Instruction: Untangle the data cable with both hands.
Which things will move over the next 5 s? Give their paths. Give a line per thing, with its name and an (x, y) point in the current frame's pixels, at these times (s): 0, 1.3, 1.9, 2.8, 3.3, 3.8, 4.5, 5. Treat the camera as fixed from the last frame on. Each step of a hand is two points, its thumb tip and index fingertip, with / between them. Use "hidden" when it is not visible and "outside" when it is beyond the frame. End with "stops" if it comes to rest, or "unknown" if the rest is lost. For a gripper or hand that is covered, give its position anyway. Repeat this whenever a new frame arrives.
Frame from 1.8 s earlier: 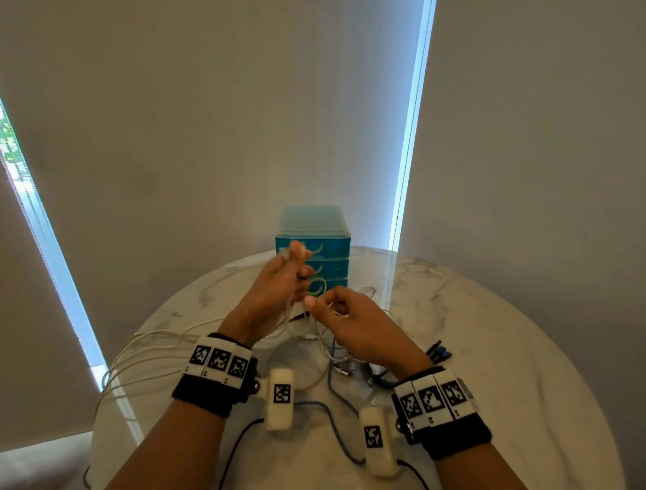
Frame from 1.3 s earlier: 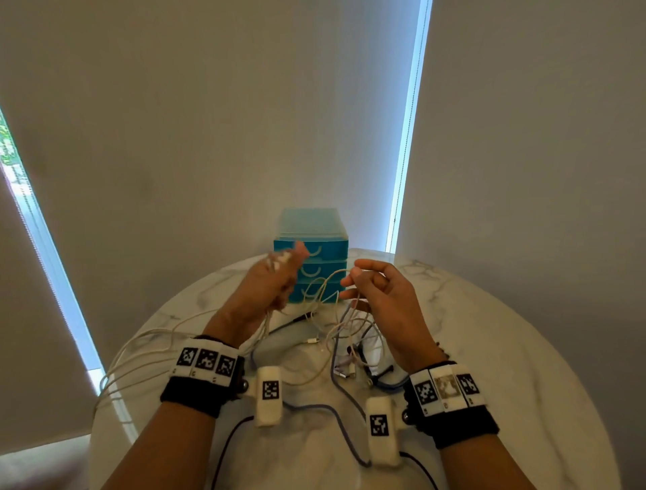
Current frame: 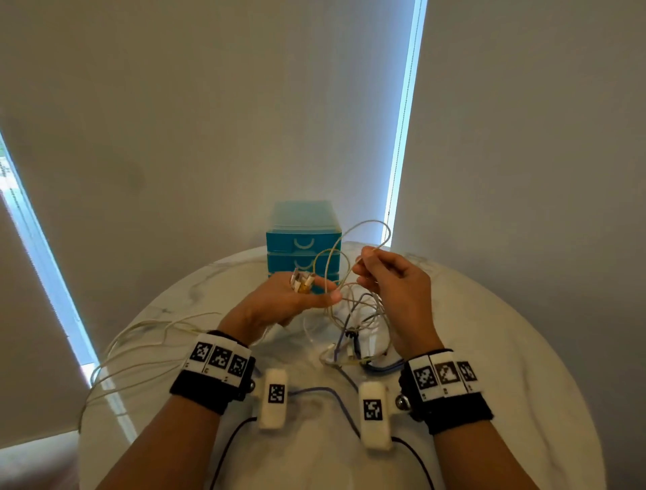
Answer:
bunch of white data cables: (301, 282) (285, 260) (278, 273) (260, 251) (299, 280) (294, 269) (302, 278) (167, 239)
thin white data cable: (353, 230) (350, 248) (364, 254) (330, 260) (385, 241) (350, 280) (350, 252) (394, 227)
left hand: (339, 290)/(335, 289) (323, 260)/(322, 259) (304, 273)/(301, 278) (295, 242)/(298, 246) (335, 290)/(334, 285) (330, 279)/(329, 252) (332, 274)/(322, 298) (168, 204)/(191, 228)
right hand: (371, 251)/(367, 251) (321, 281)/(320, 281) (409, 246)/(407, 232) (324, 299)/(328, 300) (383, 242)/(378, 239) (350, 276)/(340, 281) (341, 253)/(329, 270) (525, 212)/(525, 194)

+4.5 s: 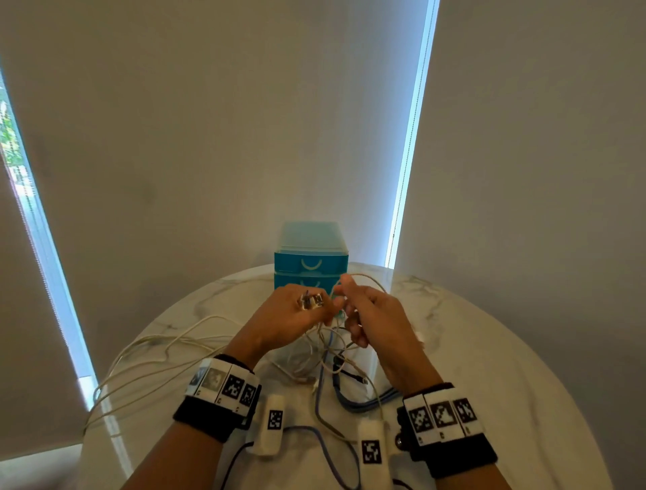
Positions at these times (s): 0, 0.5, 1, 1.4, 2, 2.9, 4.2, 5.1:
bunch of white data cables: (310, 301) (182, 259) (185, 264) (246, 258) (277, 290) (288, 296) (199, 284) (253, 263)
thin white data cable: (358, 277) (403, 255) (167, 167) hidden hidden hidden hidden hidden
dark blue multi-head cable: (320, 409) (320, 409) (320, 409) (320, 409) (320, 409) (326, 389) (325, 291) (333, 277)
left hand: (340, 298)/(329, 322) (186, 226)/(205, 248) (162, 257)/(194, 266) (235, 243)/(254, 265) (299, 288)/(296, 306) (312, 307)/(305, 315) (184, 251)/(210, 269) (279, 246)/(284, 262)
right hand: (350, 278)/(337, 294) (531, 244)/(531, 226) (275, 184)/(269, 194) (355, 281)/(337, 280) (346, 309)/(345, 315) (336, 298)/(327, 313) (336, 306)/(323, 311) (340, 307)/(333, 307)

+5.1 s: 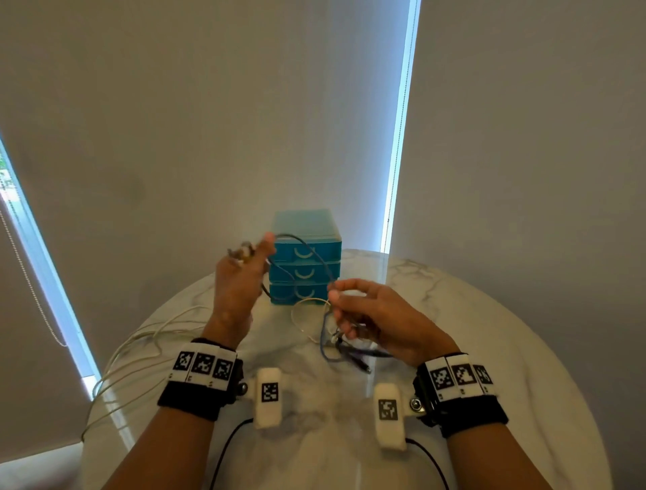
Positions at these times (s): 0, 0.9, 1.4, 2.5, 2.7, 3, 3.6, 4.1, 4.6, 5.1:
bunch of white data cables: (243, 254) (289, 274) (266, 261) (258, 259) (265, 259) (289, 273) (300, 289) (295, 281) (271, 261) (204, 252)
dark blue multi-head cable: (323, 263) (346, 244) (307, 240) (339, 285) (350, 296) (386, 277) (389, 251) (426, 244) (371, 234) (397, 322)
left hand: (269, 235)/(275, 251) (319, 269)/(323, 271) (294, 247)/(306, 261) (287, 246)/(287, 246) (294, 248)/(296, 243) (321, 274)/(318, 251) (327, 284)/(327, 292) (326, 271)/(329, 270) (294, 247)/(308, 261) (214, 224)/(236, 246)
right hand: (333, 293)/(327, 294) (363, 263)/(344, 258) (307, 328)/(302, 316) (323, 317)/(335, 306) (313, 303)/(317, 301) (351, 264)/(344, 271) (345, 276)/(344, 283) (383, 256)/(371, 260) (328, 285)/(332, 288) (479, 237)/(461, 233)

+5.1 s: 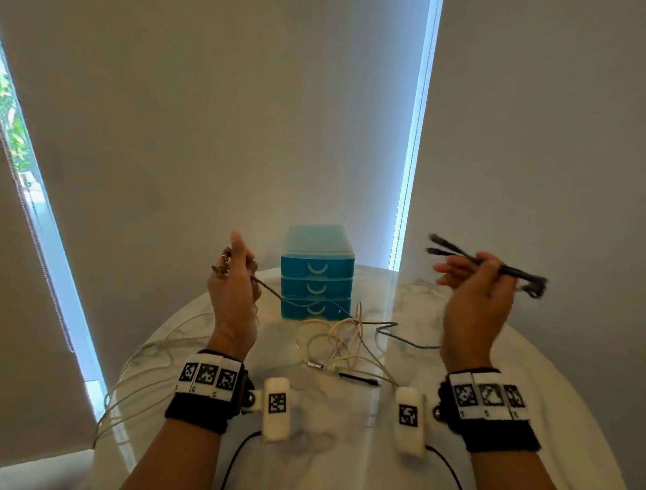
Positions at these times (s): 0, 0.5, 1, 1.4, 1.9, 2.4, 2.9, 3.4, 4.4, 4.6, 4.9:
bunch of white data cables: (223, 264) (212, 265) (242, 263) (291, 288) (294, 293) (301, 343) (287, 283) (292, 285) (252, 280) (256, 283) (308, 291)
dark blue multi-head cable: (414, 343) (292, 206) (165, 328) (174, 324) (178, 338) (174, 343) (172, 337) (172, 339) (152, 347) (152, 345) (166, 339)
pinkish beige data cable: (353, 338) (353, 338) (340, 333) (353, 331) (357, 327) (376, 284) (357, 329) (336, 307) (318, 299) (360, 282) (360, 299)
left hand: (234, 237)/(254, 259) (231, 239)/(237, 265) (262, 242)/(263, 275) (321, 277)/(288, 302) (321, 277)/(309, 309) (300, 366)/(313, 355) (321, 277)/(323, 279) (324, 287)/(330, 286) (224, 242)/(256, 252) (223, 243)/(255, 251) (345, 287)/(336, 298)
right hand: (495, 261)/(477, 256) (298, 219)/(282, 223) (361, 305)/(345, 310) (368, 293)/(358, 295) (358, 332)/(363, 322) (412, 295)/(424, 288) (363, 295)/(363, 275) (325, 301)/(320, 290) (334, 313)/(333, 322) (387, 279)/(385, 277) (363, 289)/(361, 282)

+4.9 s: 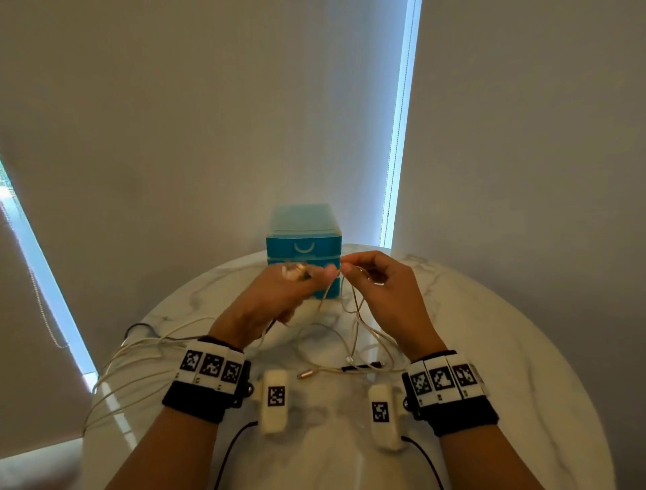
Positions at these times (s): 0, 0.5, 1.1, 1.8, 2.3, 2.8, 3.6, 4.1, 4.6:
bunch of white data cables: (294, 272) (248, 242) (305, 274) (293, 267) (274, 261) (291, 265) (286, 263) (277, 263) (295, 263)
dark blue multi-head cable: (146, 327) (147, 331) (157, 334) (160, 336) (157, 336) (160, 337) (160, 338) (167, 332) (167, 330)
pinkish beige data cable: (343, 275) (330, 249) (357, 216) (340, 226) (301, 248) (310, 245) (309, 247) (357, 198) (342, 216)
white cable with black tie: (338, 368) (338, 368) (338, 368) (321, 332) (335, 313) (340, 324) (328, 360) stops
left hand: (331, 265)/(323, 277) (270, 224)/(286, 236) (344, 273)/(340, 266) (323, 259)/(324, 262) (305, 249)/(303, 265) (319, 258)/(321, 265) (316, 256)/(318, 263) (312, 264)/(295, 255) (341, 269)/(303, 235)
right hand: (350, 266)/(348, 259) (350, 291)/(348, 292) (370, 253)/(368, 250) (350, 266)/(332, 306) (341, 283)/(340, 275) (330, 291)/(367, 303) (335, 287)/(329, 297) (397, 237)/(388, 245) (386, 240)/(370, 238)

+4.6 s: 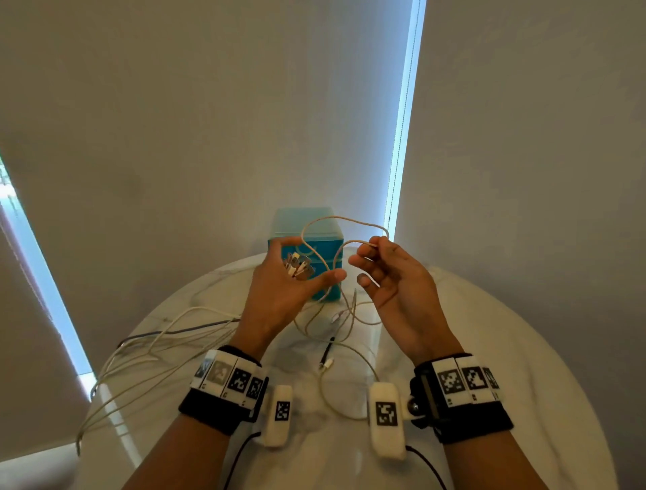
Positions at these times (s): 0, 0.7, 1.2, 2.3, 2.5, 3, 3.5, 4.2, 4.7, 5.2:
bunch of white data cables: (296, 266) (235, 243) (241, 246) (208, 246) (241, 247) (264, 258) (274, 263) (282, 270) (255, 251) (294, 263)
dark blue multi-head cable: (167, 331) (162, 328) (159, 328) (142, 319) (150, 326) (154, 334) (156, 333) (146, 342) stops
pinkish beige data cable: (343, 219) (287, 239) (292, 238) (143, 215) hidden hidden hidden hidden hidden hidden
white cable with black tie: (326, 359) (326, 359) (326, 359) (326, 359) (326, 359) (315, 377) (343, 297) (336, 321) (332, 334) (319, 335)
left hand: (342, 272)/(304, 238) (258, 220)/(260, 224) (267, 221)/(270, 226) (229, 216)/(237, 244) (272, 225)/(261, 254) (300, 252)/(285, 269) (304, 244)/(302, 267) (250, 219)/(310, 250) (269, 231)/(281, 252) (313, 244)/(325, 263)
right hand: (387, 243)/(371, 241) (350, 299)/(363, 297) (349, 269)/(343, 275) (342, 203)/(326, 204) (365, 268)/(351, 269) (307, 371)/(302, 364) (351, 267)/(355, 265) (325, 279)/(323, 266) (307, 294)/(317, 290) (313, 282)/(333, 279)

